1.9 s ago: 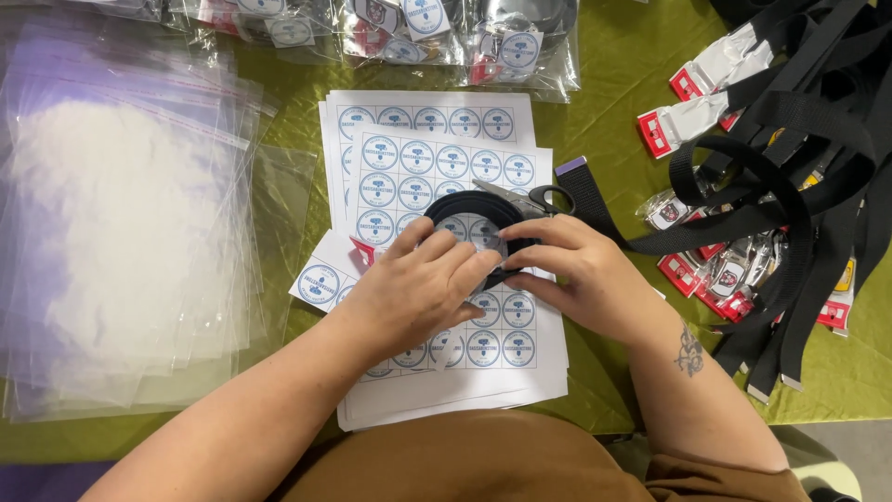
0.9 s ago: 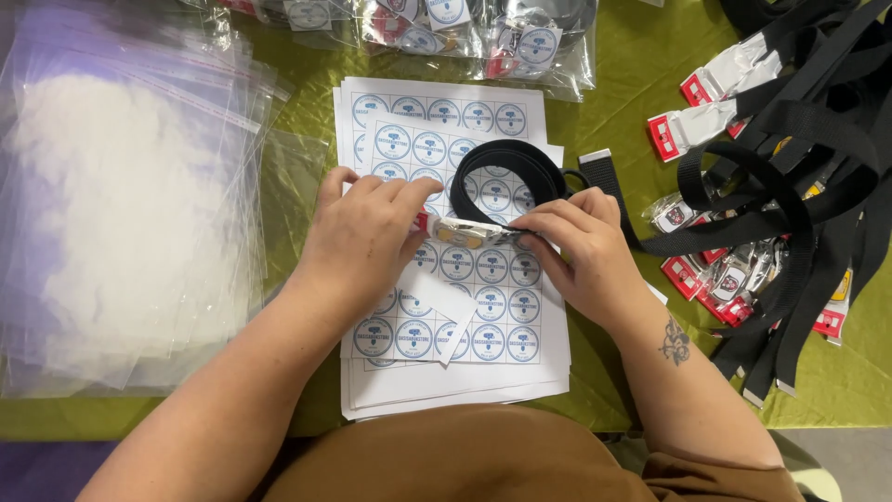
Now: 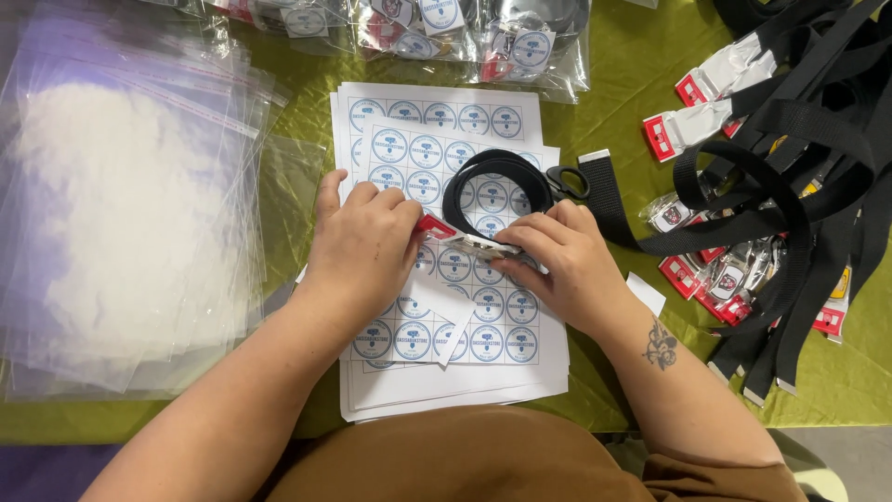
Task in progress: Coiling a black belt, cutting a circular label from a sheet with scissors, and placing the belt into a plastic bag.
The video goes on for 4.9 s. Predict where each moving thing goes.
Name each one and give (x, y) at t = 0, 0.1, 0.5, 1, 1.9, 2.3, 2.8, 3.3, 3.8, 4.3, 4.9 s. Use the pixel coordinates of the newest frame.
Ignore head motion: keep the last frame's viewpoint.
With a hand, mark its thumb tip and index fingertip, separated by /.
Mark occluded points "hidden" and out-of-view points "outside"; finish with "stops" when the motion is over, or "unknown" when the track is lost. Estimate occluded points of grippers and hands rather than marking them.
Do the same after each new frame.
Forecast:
coiled black belt with silver buckle and red tag: (493, 204) (494, 204) (494, 205) (492, 204) (492, 195) (535, 157) (550, 152) (546, 151) (544, 150) (542, 148) (507, 174)
clear plastic bag: hidden hidden hidden (153, 215) (155, 204) (268, 184) (361, 173) (355, 143) (366, 146) (367, 145) (528, 217)
left hand: (418, 232)/(412, 226) (415, 233)/(412, 228) (368, 199)/(341, 134) (204, 189)/(114, 128) (162, 199)/(158, 194) (323, 249)/(353, 249) (466, 261)/(450, 235) (406, 208)/(422, 198) (401, 236)/(429, 202) (400, 228)/(412, 215) (449, 274)/(515, 297)
right hand: (493, 257)/(497, 239) (494, 259)/(497, 237) (495, 266)/(503, 235) (503, 266)/(515, 243) (508, 258)/(523, 235) (545, 220)/(561, 208) (554, 207)/(571, 205) (554, 207)/(566, 206) (554, 210)/(566, 207) (553, 209)/(567, 206) (527, 230)/(541, 225)

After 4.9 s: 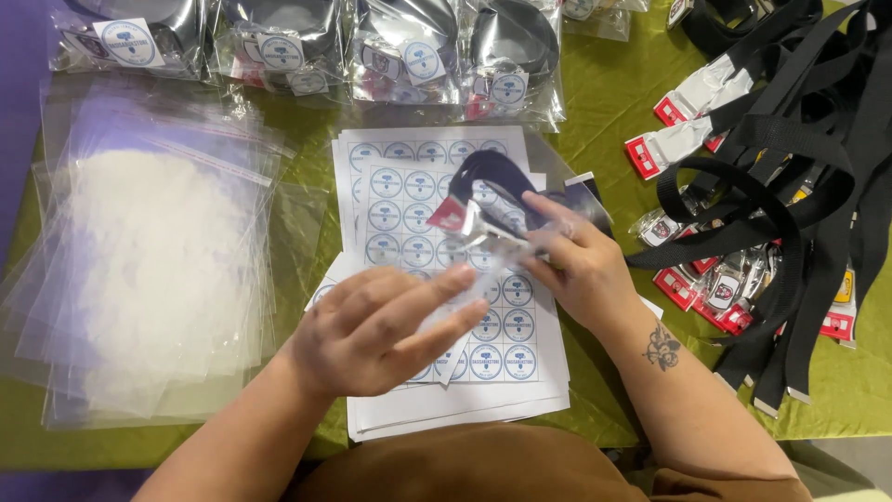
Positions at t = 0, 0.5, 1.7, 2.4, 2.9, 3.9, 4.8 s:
coiled black belt with silver buckle and red tag: (491, 199) (510, 180) (484, 229) (480, 221) (486, 208) (479, 228) (478, 217)
clear plastic bag: (495, 237) (530, 239) (442, 191) (443, 191) (450, 193) (483, 227) (519, 254)
left hand: (428, 291)/(489, 309) (435, 263)/(447, 262) (399, 236)/(431, 183) (474, 281)/(516, 262) (534, 290)/(561, 255) (416, 233)/(429, 180) (468, 271)/(471, 208)
right hand: (513, 250)/(526, 244) (525, 233)/(538, 222) (508, 272)/(519, 261) (492, 265)/(511, 261) (514, 259)/(521, 240) (501, 292)/(513, 269) (482, 286)/(512, 256)

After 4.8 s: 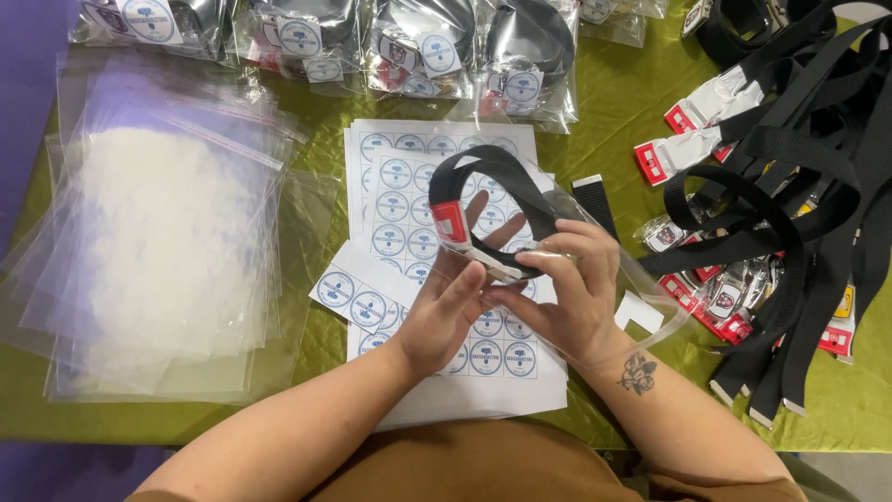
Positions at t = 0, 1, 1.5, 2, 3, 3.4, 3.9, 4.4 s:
clear plastic bag: (530, 251) (518, 252) (508, 252) (518, 253) (509, 247) (508, 246) (506, 249) (519, 254)
left hand: (479, 263)/(483, 203) (446, 239)/(469, 193) (451, 239)/(476, 200) (443, 239)/(468, 196) (465, 252)/(468, 202) (481, 261)/(476, 198) (468, 249)/(463, 187) (491, 265)/(477, 199)
right hand: (490, 281)/(522, 252) (477, 286)/(485, 253) (482, 285)/(484, 268) (481, 291)/(477, 273) (489, 291)/(493, 279) (481, 293)/(471, 272) (501, 277)/(487, 268) (495, 275)/(505, 245)

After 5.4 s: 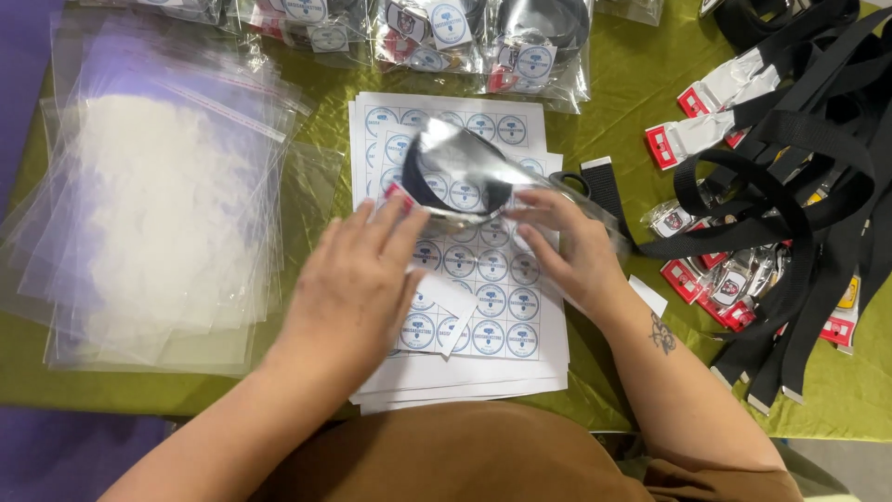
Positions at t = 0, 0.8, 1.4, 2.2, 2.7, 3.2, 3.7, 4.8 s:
coiled black belt with silver buckle and red tag: (454, 177) (429, 136) stops
clear plastic bag: (502, 195) (478, 145) stops
paper strip with two round blue labels: (440, 290) (392, 274) (474, 140) (402, 188) (422, 175) (450, 197) (455, 204) (460, 202)
black-handled scissors: (564, 185) (594, 209) (659, 194) (491, 342) (495, 310) (493, 287) (493, 283) (490, 276)
left hand: (422, 273)/(420, 213) (342, 267)/(345, 223) (445, 174)/(432, 141) (379, 199)/(363, 182) (413, 180)/(412, 180) (440, 199)/(423, 225) (450, 208)/(431, 230) (456, 210)/(423, 237)
right hand: (518, 233)/(514, 198) (589, 213)/(605, 188) (596, 221)/(607, 194) (489, 384)/(485, 367) (515, 356)/(473, 338) (502, 324)/(473, 319) (501, 318)/(474, 314) (498, 314)/(484, 320)

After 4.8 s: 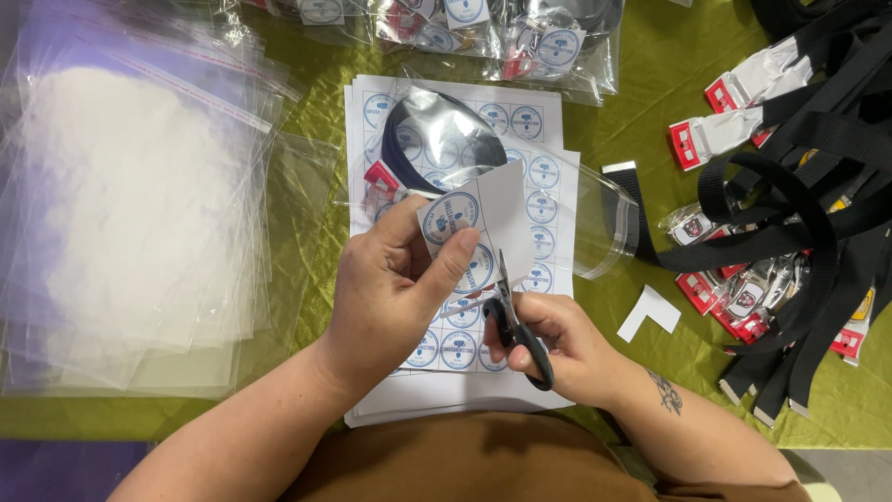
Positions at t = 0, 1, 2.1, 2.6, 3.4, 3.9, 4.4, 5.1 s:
paper strip with two round blue labels: (477, 227) (474, 226) (487, 237) (491, 242) (476, 243) (466, 247) (403, 138) (486, 197)
left hand: (473, 238)/(434, 268) (470, 239)/(450, 252) (480, 254)/(464, 248) (483, 256)/(459, 270) (475, 246)/(455, 235) (456, 232)/(439, 239) (405, 191)/(393, 154) (465, 233)/(431, 267)
right hand: (517, 358)/(495, 349) (505, 347)/(499, 347) (507, 345)/(503, 340) (506, 342)/(504, 341) (496, 332)/(510, 337) (506, 347)/(498, 336) (518, 348)/(490, 320) (514, 343)/(481, 321)

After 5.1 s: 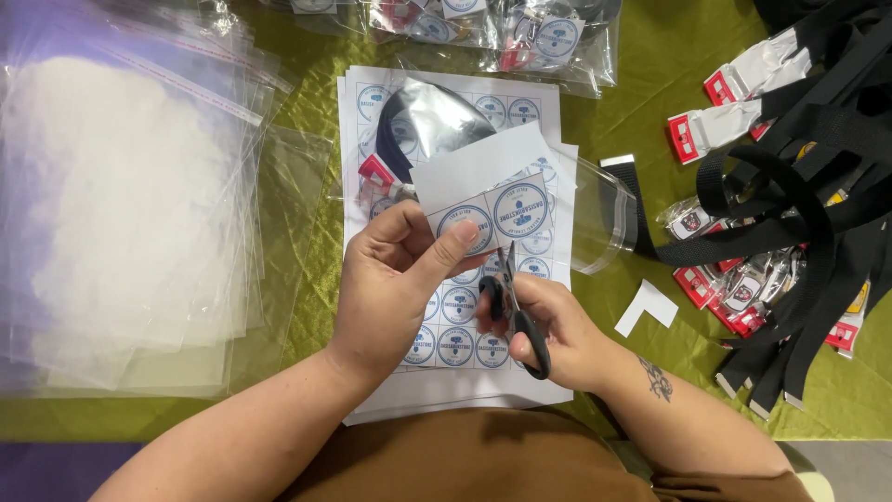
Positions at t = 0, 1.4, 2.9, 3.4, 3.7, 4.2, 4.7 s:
paper strip with two round blue labels: (488, 192) (499, 198) (499, 192) (493, 193) (480, 204) (487, 210) (493, 218)
black-handled scissors: (511, 304) (513, 297) (507, 287) stops
left hand: (467, 229)/(432, 264) (483, 241)/(457, 267) (478, 236)/(440, 268) (477, 238)/(477, 204) (469, 232)/(470, 207) (476, 237)/(479, 217) (482, 237)/(481, 232)
right hand: (517, 342)/(482, 318) (518, 337)/(487, 317) (501, 320)/(494, 324) (494, 321)/(499, 325) (489, 330)/(497, 332) (492, 326)/(496, 329) (494, 322)/(496, 328)

